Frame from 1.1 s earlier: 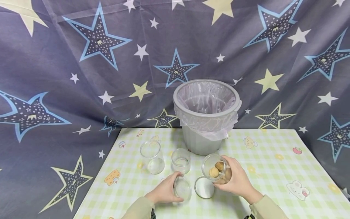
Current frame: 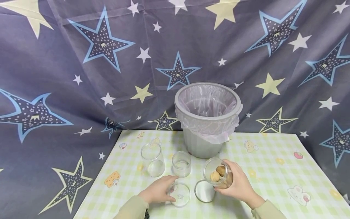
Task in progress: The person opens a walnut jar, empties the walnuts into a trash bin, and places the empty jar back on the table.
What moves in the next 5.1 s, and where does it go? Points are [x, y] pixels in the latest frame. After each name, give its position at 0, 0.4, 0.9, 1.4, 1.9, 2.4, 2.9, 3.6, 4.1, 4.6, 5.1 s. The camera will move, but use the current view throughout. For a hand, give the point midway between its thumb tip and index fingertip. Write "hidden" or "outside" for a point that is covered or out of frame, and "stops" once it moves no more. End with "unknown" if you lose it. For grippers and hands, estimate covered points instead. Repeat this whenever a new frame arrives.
clear plastic jar: [218, 173] [219, 173] [220, 173] [220, 173] [226, 167] [247, 128] [245, 104] [240, 104] [235, 104] [232, 104] [231, 104]
bunch of walnuts: [220, 175] [221, 175] [221, 175] [221, 175] [227, 168] [247, 131] [247, 109] [241, 109] [238, 110] [235, 109] [230, 110]
left hand: [173, 188] [175, 170] [173, 121] [179, 107] [182, 108] stops
right hand: [213, 174] [215, 173] [214, 173] [215, 173] [221, 167] [241, 131] [239, 106] [234, 104] [231, 104] stops

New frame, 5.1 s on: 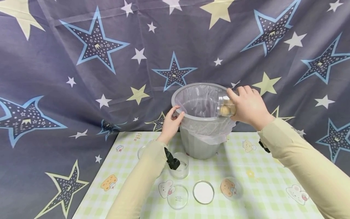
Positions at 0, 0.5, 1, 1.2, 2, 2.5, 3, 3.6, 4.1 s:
clear plastic jar: [227, 104] [219, 104] [219, 104] [219, 103] [222, 99] [225, 100] [229, 95] [246, 113] [251, 132]
bunch of walnuts: [227, 109] [219, 110] [220, 109] [220, 109] [221, 105] hidden hidden hidden hidden
right hand: [226, 105] [219, 102] [221, 102] [220, 102] [224, 98] [224, 99] [228, 96] [241, 113] [246, 130]

